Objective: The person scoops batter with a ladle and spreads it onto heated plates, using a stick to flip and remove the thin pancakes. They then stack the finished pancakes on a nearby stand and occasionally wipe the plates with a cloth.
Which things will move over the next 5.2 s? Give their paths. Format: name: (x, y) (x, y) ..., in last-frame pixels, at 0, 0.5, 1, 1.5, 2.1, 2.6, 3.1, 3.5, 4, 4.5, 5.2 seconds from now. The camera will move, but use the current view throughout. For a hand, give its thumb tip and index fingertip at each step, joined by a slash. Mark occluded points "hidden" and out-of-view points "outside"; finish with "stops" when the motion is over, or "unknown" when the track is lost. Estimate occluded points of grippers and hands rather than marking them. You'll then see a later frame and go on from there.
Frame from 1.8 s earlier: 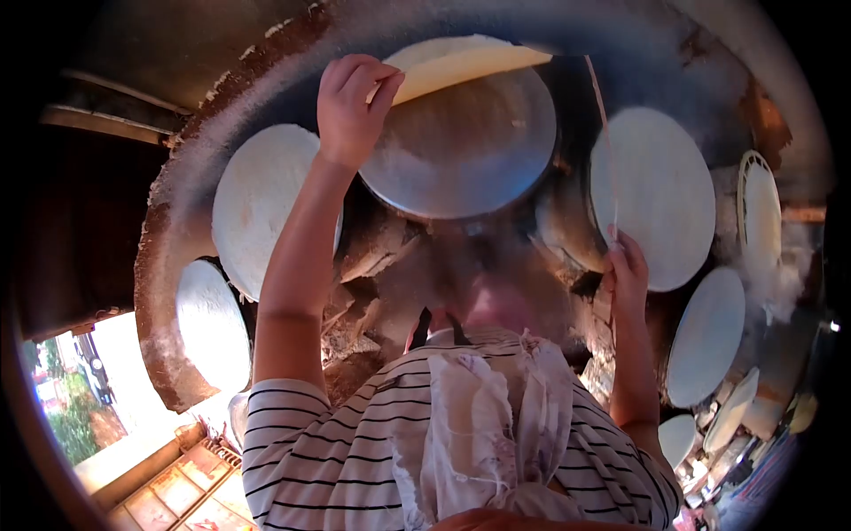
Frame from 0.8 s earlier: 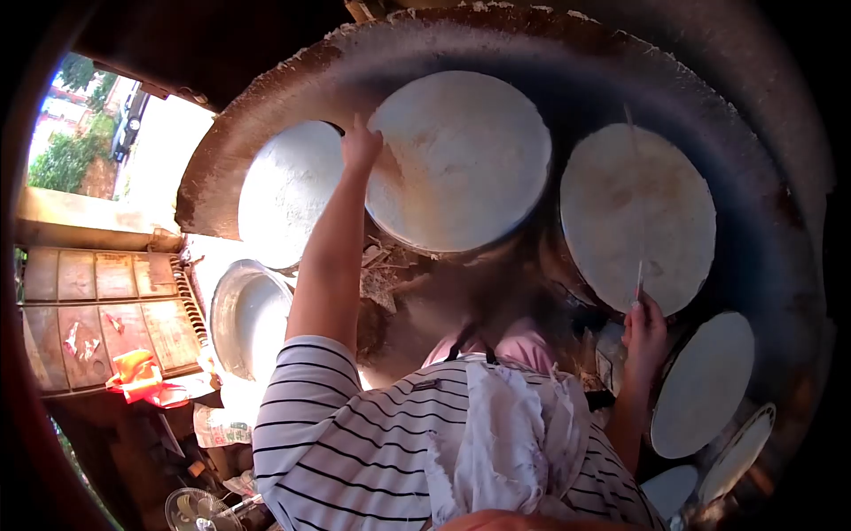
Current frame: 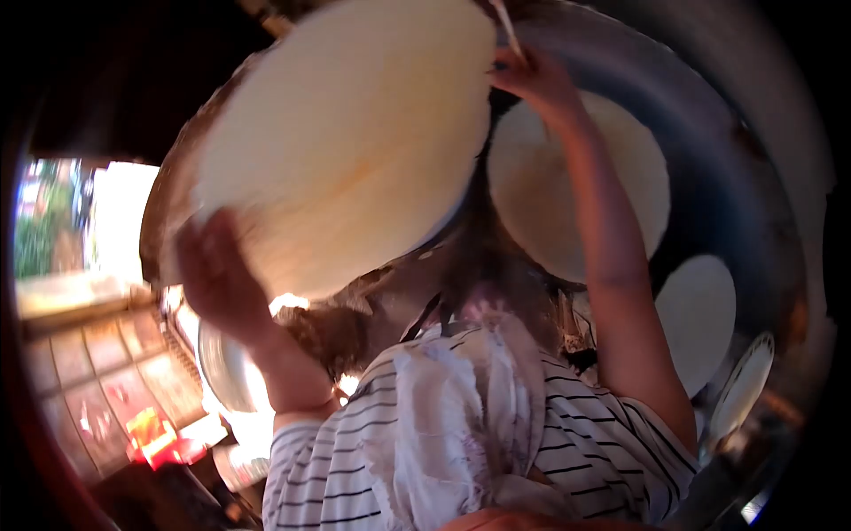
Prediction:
long flat wooden stick: (507, 27) (699, 143) (669, 96) (752, 433) outside outside outside outside outside outside outside
thin round pancake: (565, 192) (618, 272) (662, 365) (686, 447) hidden hidden hidden outside hidden hidden hidden
thin round pancake: (339, 146) (599, 190) (615, 188) (690, 479) outside outside outside outside outside (635, 522) (635, 523)
thin round pancake: (674, 436) (674, 436) (674, 436) (674, 436) hidden hidden hidden outside outside hidden hidden
left hand: (215, 212)/(210, 206) (553, 78)/(541, 74) (568, 89)/(555, 86) (708, 504)/(719, 494) outside outside outside outside outside (655, 510)/(655, 516) outside
right hand: (491, 79)/(501, 69) (676, 189)/(687, 197) (676, 174)/(681, 176) (677, 461)/(681, 459) outside outside outside outside outside outside outside

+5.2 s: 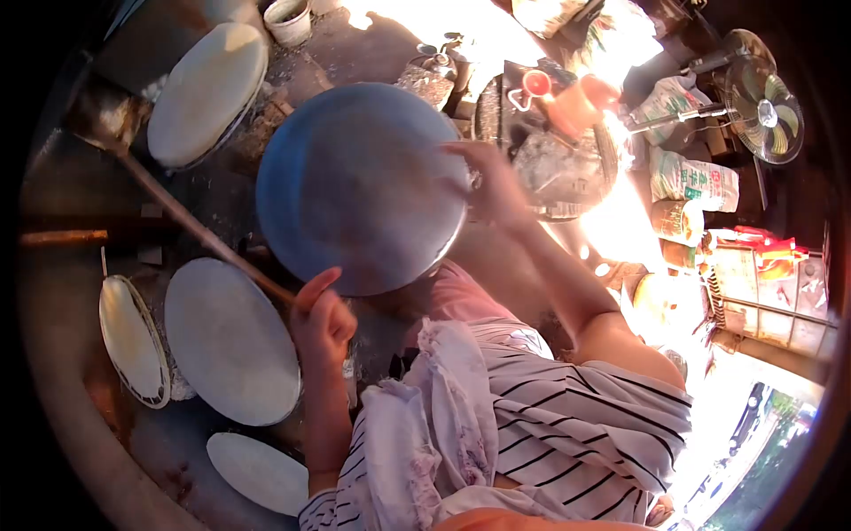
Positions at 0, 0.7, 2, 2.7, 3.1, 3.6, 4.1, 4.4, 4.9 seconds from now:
long flat wooden stick: (199, 228) (213, 334) (322, 61) (319, 69) (322, 141) (252, 470) outside outside outside
pink bottle with flip lid: (578, 106) (578, 106) (595, 102) (584, 103) (584, 103) (584, 103) (584, 103) hidden hidden
left hand: (331, 291)/(335, 266) (367, 340)/(358, 318) (440, 194)/(448, 174) (435, 194)/(438, 179) (436, 221)/(428, 212) (378, 456)/(367, 444) outside outside outside
right hand: (447, 183)/(445, 151) (519, 61)/(527, 56) (616, 95)/(636, 78) (628, 71)/(630, 60) (564, 82)/(563, 67) (417, 173)/(407, 142) outside outside outside

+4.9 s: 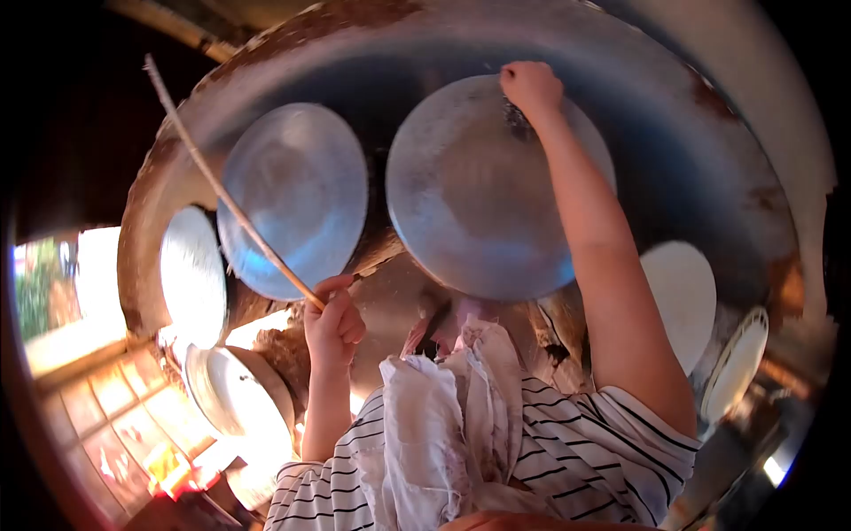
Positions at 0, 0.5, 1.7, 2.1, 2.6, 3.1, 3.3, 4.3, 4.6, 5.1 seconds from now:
long flat wooden stick: (223, 196) (178, 236) (134, 367) (140, 391) (137, 355) (129, 349) (121, 347) (282, 459) outside (496, 525)
small dark wiping cloth: (515, 114) (429, 156) hidden hidden hidden hidden (274, 145) (422, 475) outside hidden
left hand: (341, 293)/(347, 279) (306, 295)/(309, 280) (199, 376)/(197, 369) (196, 380)/(191, 374) (195, 357)/(192, 351) (183, 350)/(181, 344) (180, 352)/(179, 342) (323, 461)/(332, 464) outside (428, 523)/(425, 515)
right hand: (506, 81)/(506, 81) (437, 142)/(441, 132) (258, 156)/(257, 145) (227, 266)/(227, 266) (216, 216)/(215, 210) (280, 268)/(267, 257) (255, 149)/(252, 132) (425, 474)/(429, 472) outside (426, 528)/(431, 521)

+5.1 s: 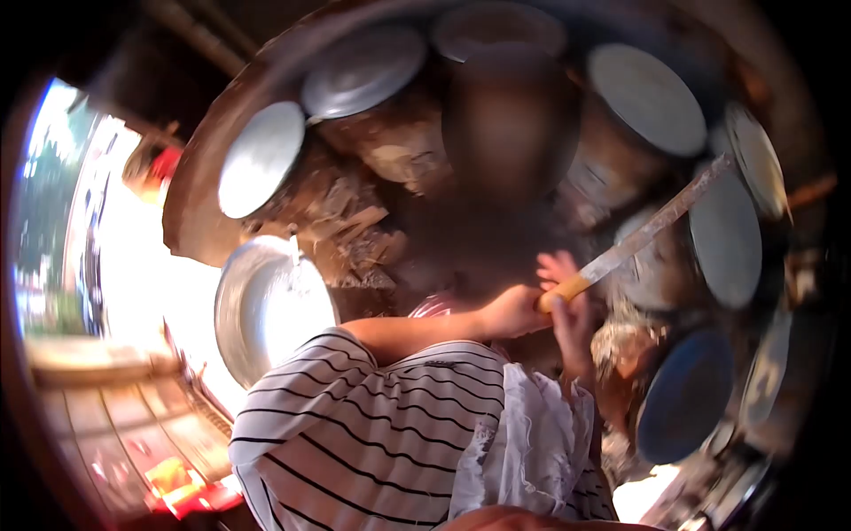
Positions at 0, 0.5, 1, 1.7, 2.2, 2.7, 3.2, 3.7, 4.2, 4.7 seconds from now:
long flat wooden stick: (638, 236) (518, 86) (361, 131) (282, 208) (268, 273) (282, 276) (153, 241) (200, 257) (265, 131) (439, 66)
metal ladle: (294, 252) (294, 252) (294, 252) (307, 296) (280, 326) (285, 292) (133, 280) (173, 294) (212, 177) (367, 34)
left hand: (553, 323)/(544, 320) (422, 201)/(429, 188) (354, 189)/(346, 181) (305, 277)/(302, 290) (276, 322)/(277, 324) (280, 285)/(281, 288) (131, 282)/(138, 292) (172, 307)/(170, 312) (213, 186)/(209, 203) (357, 37)/(351, 45)
right hand: (556, 302)/(557, 275) (517, 157)/(525, 156) (432, 137)/(422, 128) (324, 171)/(315, 173) (282, 244)/(285, 246) (299, 264)/(300, 264) (180, 224)/(180, 236) (226, 242)/(225, 249) (306, 158)/(300, 159) (444, 102)/(447, 97)

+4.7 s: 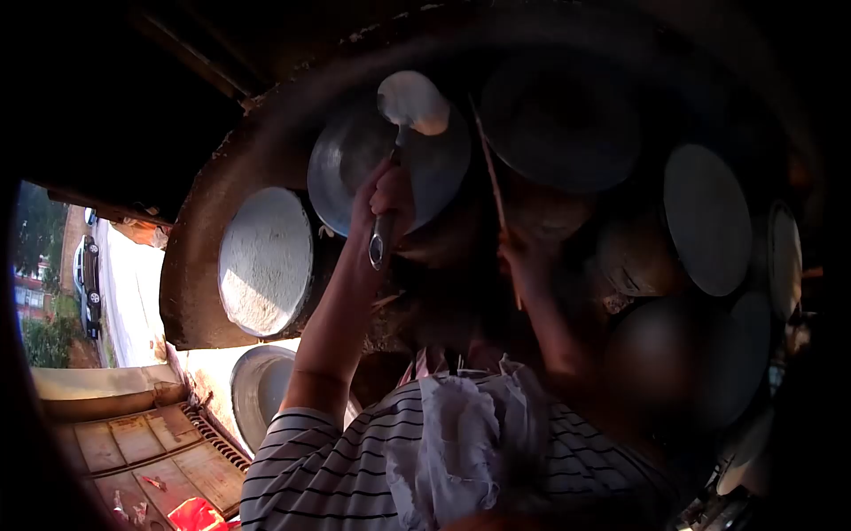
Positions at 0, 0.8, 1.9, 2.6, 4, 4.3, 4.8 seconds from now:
long flat wooden stick: (495, 186) (433, 130) (368, 126) (386, 138) (402, 131) (427, 138) (416, 241)
metal ladle: (398, 149) (363, 118) (281, 173) (272, 168) (285, 173) (247, 216) (213, 351)
left hand: (383, 158)/(377, 180) (368, 129)/(369, 133) (295, 218)/(293, 199) (300, 210)/(277, 209) (295, 229)/(300, 234) (279, 268)/(259, 240) (266, 349)/(236, 315)
right hand: (501, 250)/(502, 232) (454, 196)/(449, 177) (417, 159)/(405, 148) (437, 118)/(421, 116) (471, 122)/(456, 120) (489, 193)/(478, 182) (426, 272)/(427, 257)

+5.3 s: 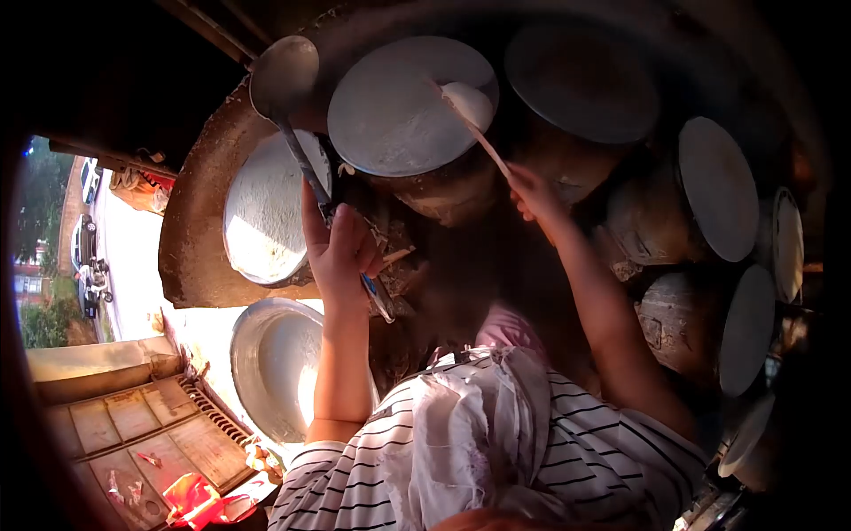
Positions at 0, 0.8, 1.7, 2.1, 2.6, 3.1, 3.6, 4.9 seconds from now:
long flat wooden stick: (479, 135) (492, 111) (482, 190) (662, 134) (659, 84) (641, 78) (644, 65) (594, 54)
metal ladle: (306, 166) (426, 87) (408, 47) (651, 65) (632, 58) (577, 45) (543, 26) (552, 24)
left hand: (344, 211)/(310, 176) (426, 89)/(423, 94) (398, 52)/(390, 78) (641, 60)/(636, 70) (634, 67)/(631, 62) (581, 56)/(579, 39) (542, 37)/(541, 28) (574, 47)/(548, 31)
right hand: (509, 178)/(505, 165) (532, 134)/(522, 125) (541, 216)/(537, 199) (650, 179)/(659, 168) (647, 133)/(655, 118) (632, 134)/(635, 118) (644, 114)/(642, 98) (637, 84)/(627, 75)

